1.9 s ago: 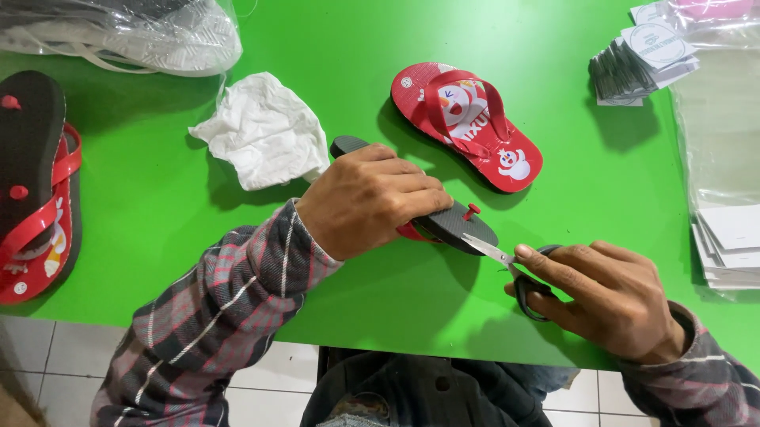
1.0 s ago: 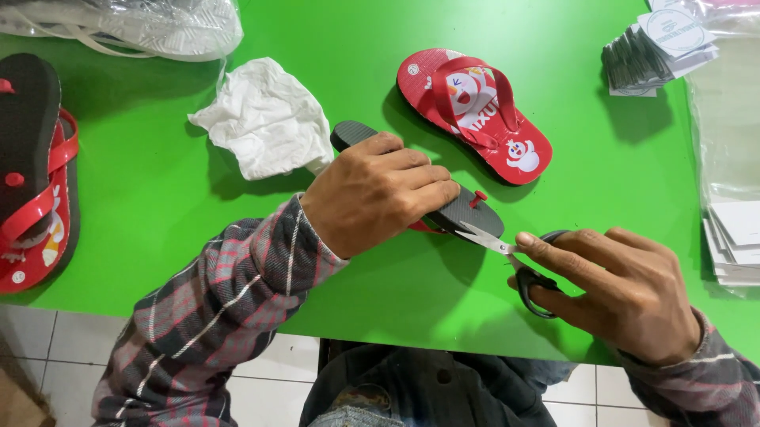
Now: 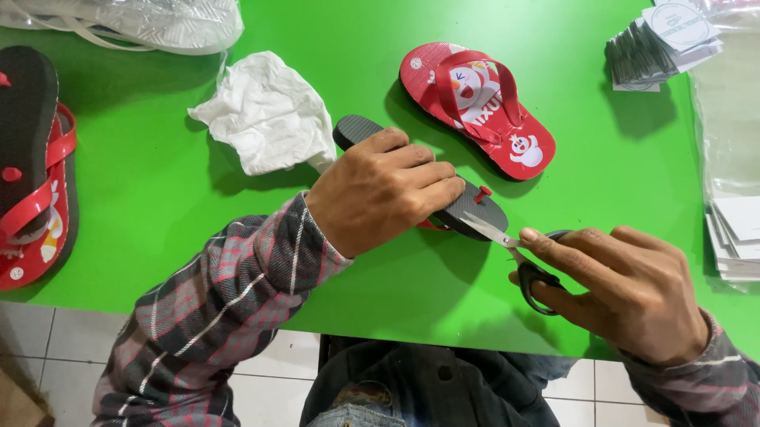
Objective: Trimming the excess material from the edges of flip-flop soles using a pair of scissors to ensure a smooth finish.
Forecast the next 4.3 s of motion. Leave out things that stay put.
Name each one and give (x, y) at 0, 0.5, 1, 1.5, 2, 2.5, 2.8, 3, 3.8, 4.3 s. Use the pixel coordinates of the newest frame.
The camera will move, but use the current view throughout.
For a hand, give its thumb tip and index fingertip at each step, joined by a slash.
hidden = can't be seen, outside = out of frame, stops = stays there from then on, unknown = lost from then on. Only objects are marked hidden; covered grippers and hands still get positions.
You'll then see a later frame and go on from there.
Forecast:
red flip-flop with black sole: (427, 187) (428, 188) (409, 202) (398, 200) (411, 196) (421, 208) stops
black-handled scissors: (520, 255) (516, 255) (553, 233) (546, 231) (556, 262) (540, 271) (532, 282) stops
left hand: (457, 184)/(446, 188) (458, 184)/(447, 188) (448, 285)/(463, 185) (419, 289)/(424, 188) (499, 242)/(469, 198) (424, 260)/(444, 163) (414, 188)/(421, 190) (418, 185)/(421, 189) (421, 188)/(426, 195) (435, 188)/(428, 195)
right hand: (520, 271)/(523, 238) (524, 278)/(517, 239) (552, 269)/(559, 213) (536, 270)/(541, 215) (543, 299)/(561, 241) (549, 302)/(543, 255) (541, 301)/(540, 266) (539, 301)/(543, 264) (539, 306)/(545, 268) (540, 300)/(540, 264)

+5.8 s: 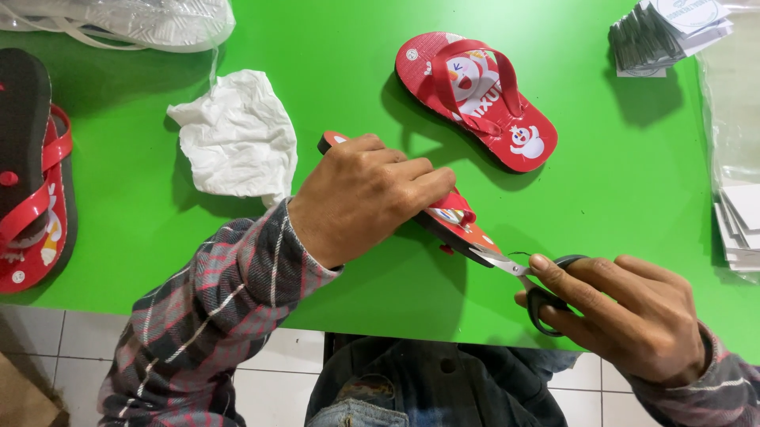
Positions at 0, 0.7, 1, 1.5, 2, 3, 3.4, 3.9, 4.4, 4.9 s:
red flip-flop with black sole: (420, 205) (421, 206) (422, 205) (421, 207) (420, 207) (421, 202) (419, 202) (431, 181) (420, 171) (437, 180)
black-handled scissors: (527, 279) (525, 277) (525, 277) (531, 279) (525, 282) (522, 283) (525, 276) (527, 257) (534, 249) (562, 230)
left hand: (446, 188)/(425, 193) (449, 190)/(426, 193) (446, 187)/(428, 191) (438, 178)/(426, 198) (442, 180)/(426, 197) (446, 179)/(432, 198) (455, 182)/(435, 195) (424, 145)/(416, 168) (408, 210)/(392, 133) (411, 180)/(421, 118)
right hand: (529, 300)/(536, 262) (524, 296)/(534, 261) (525, 297)/(534, 261) (535, 298)/(541, 261) (530, 304)/(534, 266) (526, 302)/(530, 266) (525, 295)/(531, 261) (527, 271)/(534, 239) (532, 260)/(539, 231) (561, 267)/(564, 213)

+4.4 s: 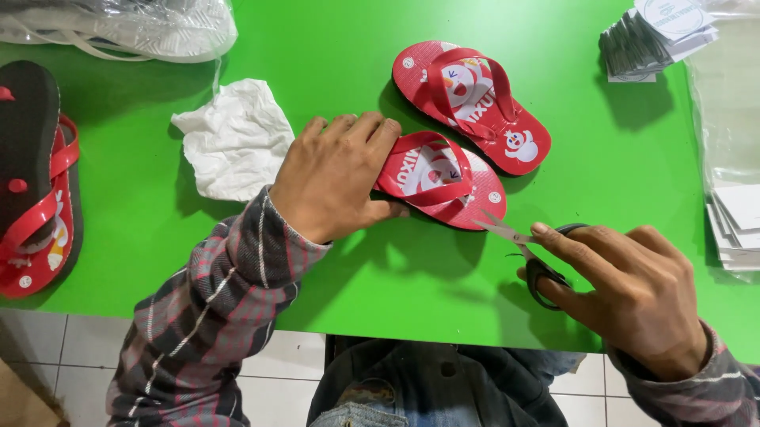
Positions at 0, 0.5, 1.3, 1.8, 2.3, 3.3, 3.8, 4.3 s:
red flip-flop with black sole: (418, 176) (434, 184) (440, 179) (424, 194) stops
black-handled scissors: (531, 250) (558, 232) (566, 231) (540, 262) (535, 259) (532, 262) stops
left hand: (407, 213)/(390, 138) (410, 184)/(418, 123) (405, 201)/(413, 155) (403, 201)/(408, 180) (404, 202)/(406, 178) stops
right hand: (529, 261)/(535, 233) (558, 268)/(559, 215) (573, 264)/(572, 214) (545, 274)/(548, 244) (534, 278)/(541, 243) (538, 281)/(537, 245) (532, 283)/(530, 246) (534, 280)/(532, 242)

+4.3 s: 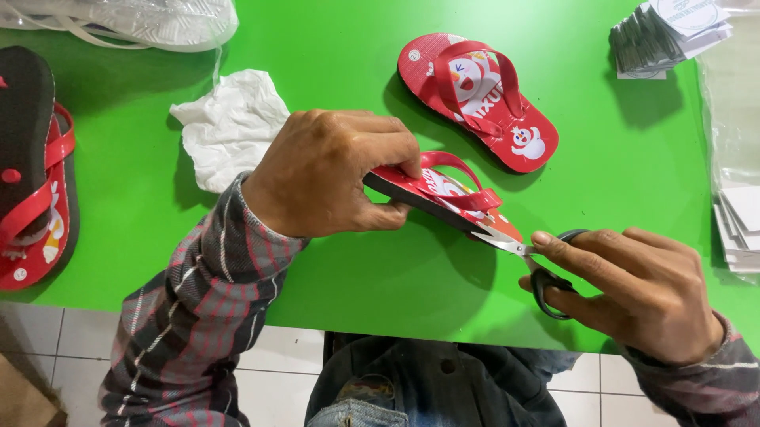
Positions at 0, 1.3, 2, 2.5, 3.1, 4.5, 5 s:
black-handled scissors: (533, 259) (523, 258) (521, 253) (519, 254) (515, 251) (512, 249) (519, 253)
right hand: (538, 281)/(537, 242) (527, 283)/(524, 241) (523, 273)/(522, 236) (527, 275)/(520, 237) (517, 271)/(517, 236) (519, 274)/(515, 233) (526, 276)/(521, 237)

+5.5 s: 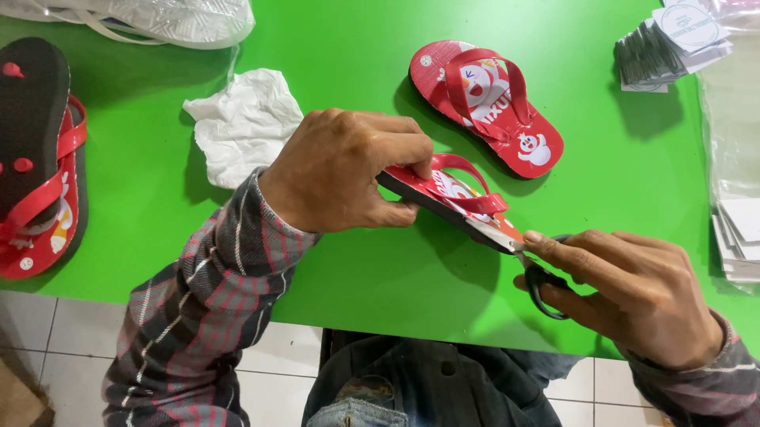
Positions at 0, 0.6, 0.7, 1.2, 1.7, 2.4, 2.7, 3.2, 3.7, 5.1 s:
black-handled scissors: (526, 256) (519, 251) (519, 250) (513, 267) (543, 265) (537, 261) (540, 263) (539, 258) stops
left hand: (413, 200)/(417, 174) (413, 199)/(417, 175) (414, 200)/(417, 176) (414, 200)/(418, 174) (413, 199)/(416, 175) (409, 195)/(414, 174) (402, 193)/(408, 173) (398, 190)/(429, 170) stops
right hand: (532, 284)/(528, 242) (529, 275)/(520, 238) (526, 276)/(518, 235) (527, 289)/(518, 248) (545, 285)/(550, 246) (539, 282)/(542, 246) (542, 282)/(546, 248) (538, 271)/(543, 243) (534, 274)/(545, 243) (530, 269)/(542, 242)

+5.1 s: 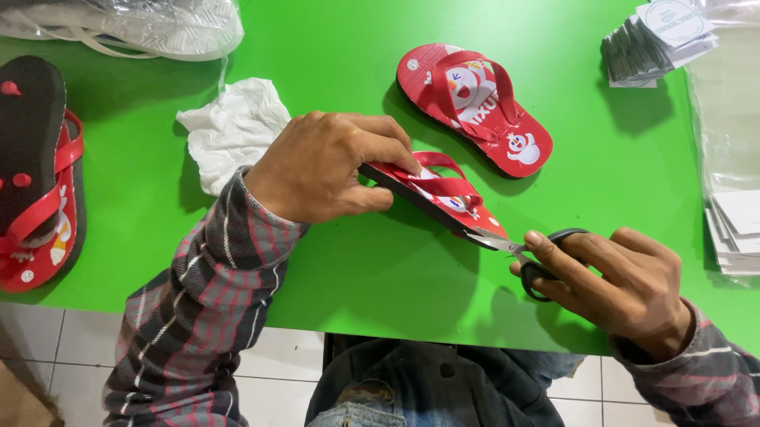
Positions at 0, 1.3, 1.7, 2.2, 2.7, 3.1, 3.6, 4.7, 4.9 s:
black-handled scissors: (526, 253) (523, 254) (522, 255) (520, 254) (520, 256) (519, 256) (515, 258) (508, 261) (508, 260)
left hand: (389, 188)/(414, 170) (389, 190)/(413, 170) (388, 189)/(414, 171) (391, 190)/(415, 171) (391, 191)/(415, 173) (396, 192)/(416, 173) (402, 196)/(416, 174) stops
right hand: (521, 267)/(531, 240) (523, 274)/(530, 238) (525, 280)/(529, 240) (521, 276)/(525, 238) (524, 277)/(524, 241) (525, 276)/(523, 241) (517, 277)/(519, 241) (509, 280)/(510, 241) (512, 279)/(509, 242)

